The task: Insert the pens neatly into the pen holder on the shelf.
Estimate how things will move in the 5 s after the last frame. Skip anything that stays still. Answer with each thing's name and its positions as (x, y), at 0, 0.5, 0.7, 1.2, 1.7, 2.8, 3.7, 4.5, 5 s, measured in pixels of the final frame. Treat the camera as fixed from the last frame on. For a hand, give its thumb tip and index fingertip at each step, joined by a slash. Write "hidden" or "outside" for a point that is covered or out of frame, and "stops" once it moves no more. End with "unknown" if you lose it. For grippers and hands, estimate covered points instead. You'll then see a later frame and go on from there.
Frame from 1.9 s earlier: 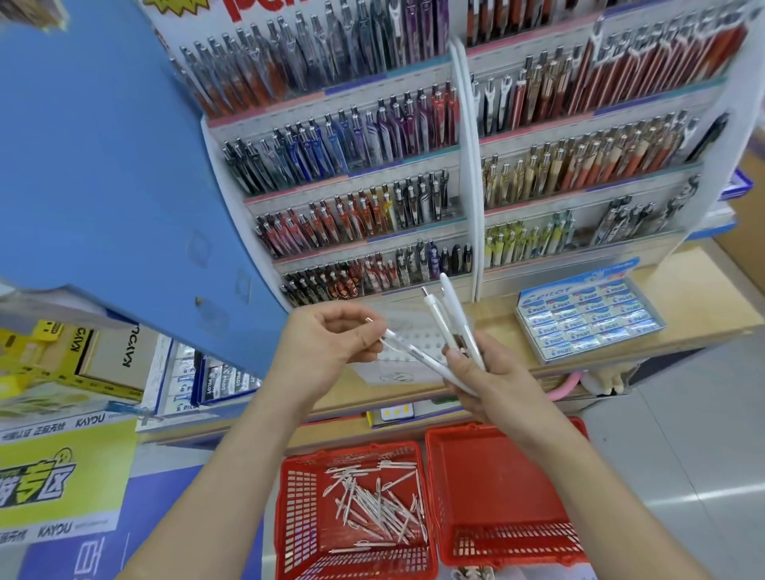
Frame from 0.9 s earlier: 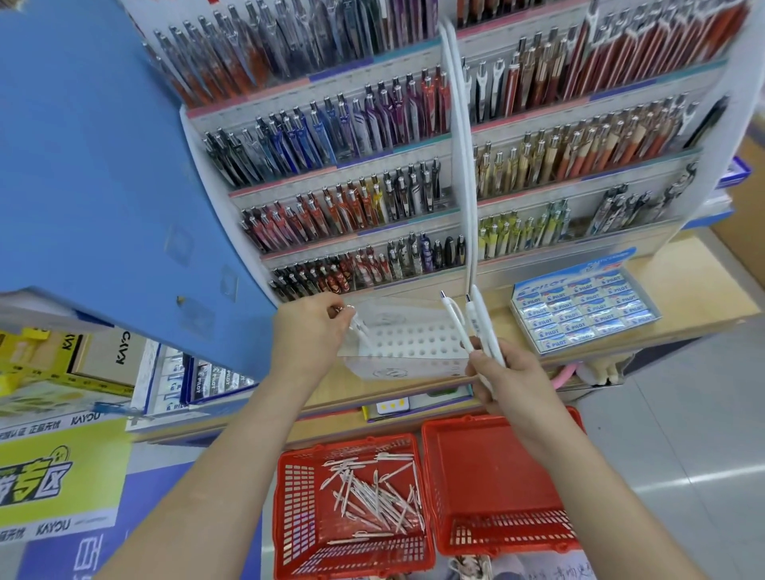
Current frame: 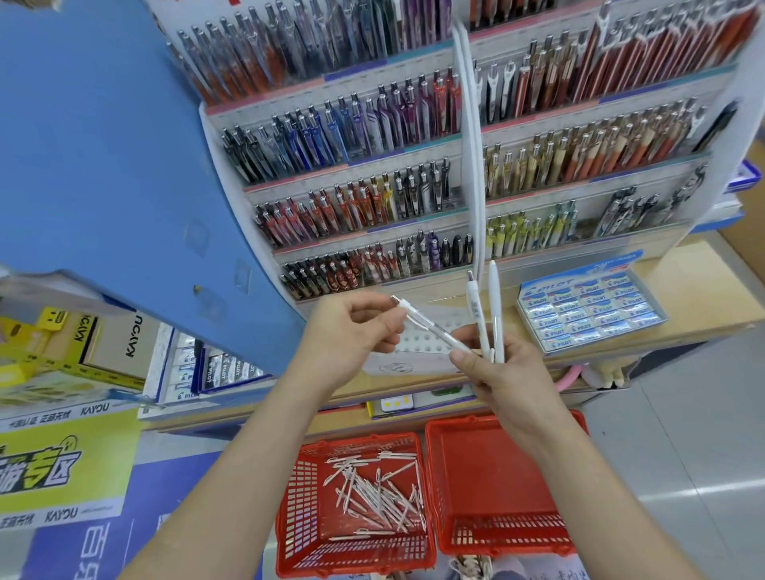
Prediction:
clear perforated pen holder: (416, 343) (412, 337) (413, 338) (415, 347) (415, 347) (399, 361) (411, 348) stops
bunch of white pens: (488, 315) (499, 303) (482, 313) (482, 336) (480, 333) (448, 325) (501, 315) (456, 365) (455, 364)
white click pen: (433, 326) (355, 318) (352, 327) (363, 333) (362, 336) hidden hidden hidden hidden
white click pen: hidden hidden hidden hidden hidden (398, 305) (337, 333) (351, 328) (355, 326)
left hand: (403, 311)/(405, 312) (329, 296)/(333, 297) (338, 303)/(338, 306) (357, 311)/(357, 317) (360, 322)/(357, 322) (394, 294)/(398, 297) (314, 310)/(315, 311) (343, 309)/(341, 310) (350, 308)/(347, 308)
right hand: (448, 355)/(454, 342) (476, 319)/(481, 322) (471, 333)/(477, 332) (470, 356)/(477, 355) (466, 350)/(472, 349) (437, 338)/(420, 351) (465, 330)/(484, 332) (450, 388)/(465, 351) (448, 384)/(465, 349)

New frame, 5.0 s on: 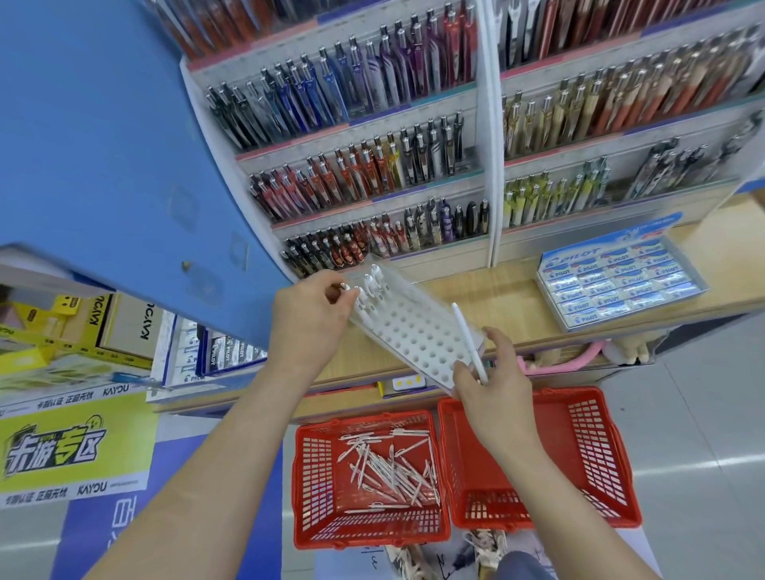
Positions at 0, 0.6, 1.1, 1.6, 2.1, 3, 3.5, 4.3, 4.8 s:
bunch of white pens: (470, 342) (476, 325) (480, 296) (418, 277) (411, 280) (377, 281) (378, 280) hidden hidden
left hand: (355, 285)/(351, 285) (354, 289)/(352, 289) (356, 282)/(350, 282) (429, 291)/(431, 283) (371, 257)/(375, 250) (380, 261)/(378, 256) (381, 262)/(376, 250) (311, 530)/(320, 523) (379, 482)/(376, 482)
right hand: (462, 364)/(481, 327) (468, 348)/(484, 311) (484, 327)/(467, 311) (457, 291)/(453, 269) (453, 300)/(451, 293) (477, 311)/(475, 299) (489, 286)/(489, 270) (373, 489)/(365, 486) (409, 477)/(408, 468)

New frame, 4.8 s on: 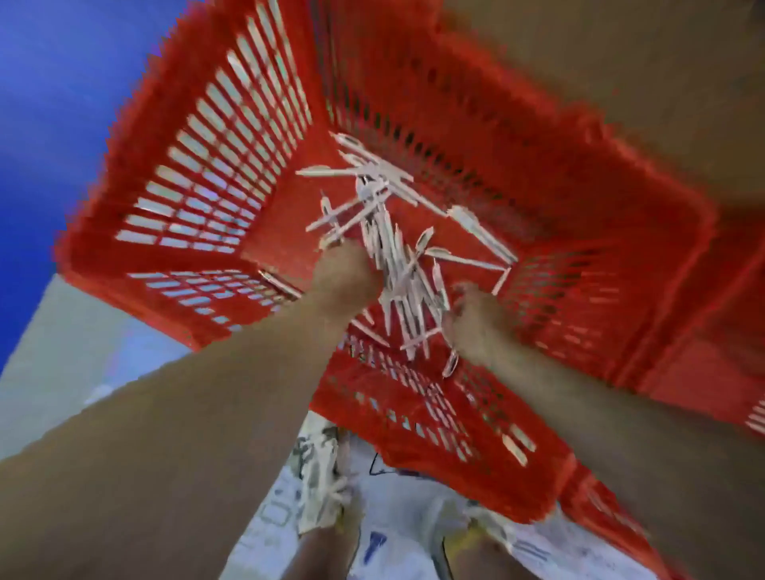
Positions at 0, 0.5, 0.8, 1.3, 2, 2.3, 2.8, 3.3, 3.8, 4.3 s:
bunch of white pens: hidden (392, 254) (371, 255) hidden hidden hidden hidden hidden hidden hidden
left hand: (377, 273)/(366, 267) (408, 266)/(384, 277) (384, 244)/(376, 263) unknown
right hand: (448, 310)/(449, 292) (431, 294)/(437, 312) (449, 291)/(451, 306) unknown

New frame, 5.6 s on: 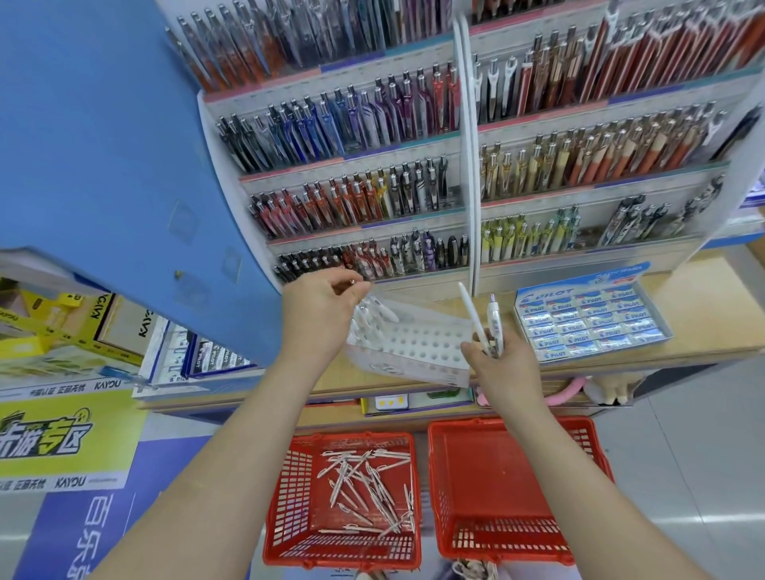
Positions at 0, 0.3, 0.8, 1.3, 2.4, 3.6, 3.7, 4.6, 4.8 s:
bunch of white pens: (484, 323) (485, 324) (486, 317) (476, 324) (496, 330) (455, 323) (446, 321) (381, 312) (385, 314)
white click pen: hidden hidden hidden (461, 308) (391, 313) hidden hidden hidden hidden
left hand: (366, 278)/(369, 279) (385, 290)/(382, 288) (396, 292)/(385, 287) (438, 337)/(452, 346) (379, 287)/(379, 291) (406, 285)/(400, 277) (423, 288)/(427, 285) (377, 299)/(375, 296) (384, 300)/(381, 306)
right hand: (464, 341)/(473, 348) (464, 344)/(476, 349) (479, 329)/(477, 351) (452, 319)/(435, 320) (489, 325)/(474, 319) (470, 338)/(452, 351) (463, 332)/(441, 337) (464, 345)/(468, 341) (465, 345)/(471, 340)

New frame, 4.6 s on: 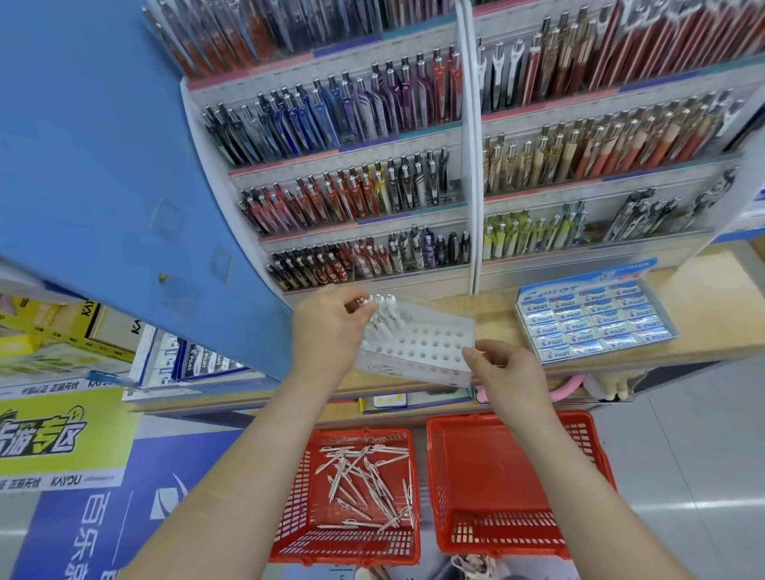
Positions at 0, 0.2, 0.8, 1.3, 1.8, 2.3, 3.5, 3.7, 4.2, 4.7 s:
bunch of white pens: hidden hidden hidden hidden hidden hidden (266, 492) (222, 499) (150, 513) (282, 412)
white click pen: hidden hidden hidden hidden hidden hidden hidden hidden (150, 554) (224, 479)
left hand: (375, 300)/(373, 296) (383, 301)/(380, 307) (374, 295)/(371, 300) (206, 508)/(227, 496) (241, 564)/(251, 556) (340, 493)/(328, 488) (271, 494)/(276, 497) (227, 504)/(232, 506) (137, 520)/(139, 508) (176, 471)/(174, 464)
right hand: (466, 346)/(470, 341) (467, 346)/(473, 341) (481, 329)/(475, 336) (304, 424)/(314, 447) (312, 513)/(312, 515) (376, 487)/(378, 480) (266, 494)/(266, 510) (219, 510)/(225, 528) (133, 559)/(161, 569) (279, 457)/(289, 480)

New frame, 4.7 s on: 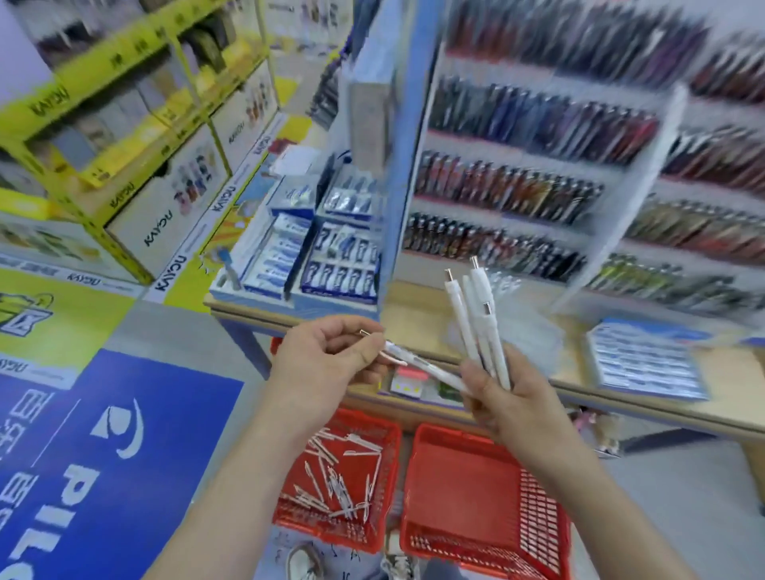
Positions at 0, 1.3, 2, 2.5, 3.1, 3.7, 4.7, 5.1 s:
clear perforated pen holder: (520, 329) (509, 337) (523, 334) (544, 330) (521, 332) (518, 338) (547, 340) (547, 340)
bunch of white pens: (479, 325) (569, 341) (579, 330) (598, 318) (592, 340) (572, 351) (598, 347) (593, 348)
white click pen: (416, 362) (493, 294) (487, 305) hidden hidden hidden hidden hidden
white click pen: hidden hidden hidden (559, 314) (515, 291) (490, 310) hidden hidden
white click pen: hidden hidden hidden hidden hidden hidden (570, 327) (551, 315)
left hand: (380, 341)/(384, 334) (501, 279)/(494, 280) (498, 299)/(488, 296) (551, 284)/(541, 284) (497, 263)/(511, 263) (490, 294)/(486, 291) (566, 299)/(558, 303) (528, 287)/(533, 288)
right hand: (459, 362)/(472, 380) (558, 376)/(563, 373) (568, 348)/(569, 365) (568, 337)/(573, 338) (564, 351)/(575, 375) (545, 364)/(559, 384) (568, 346)/(556, 367) (578, 352)/(565, 369)

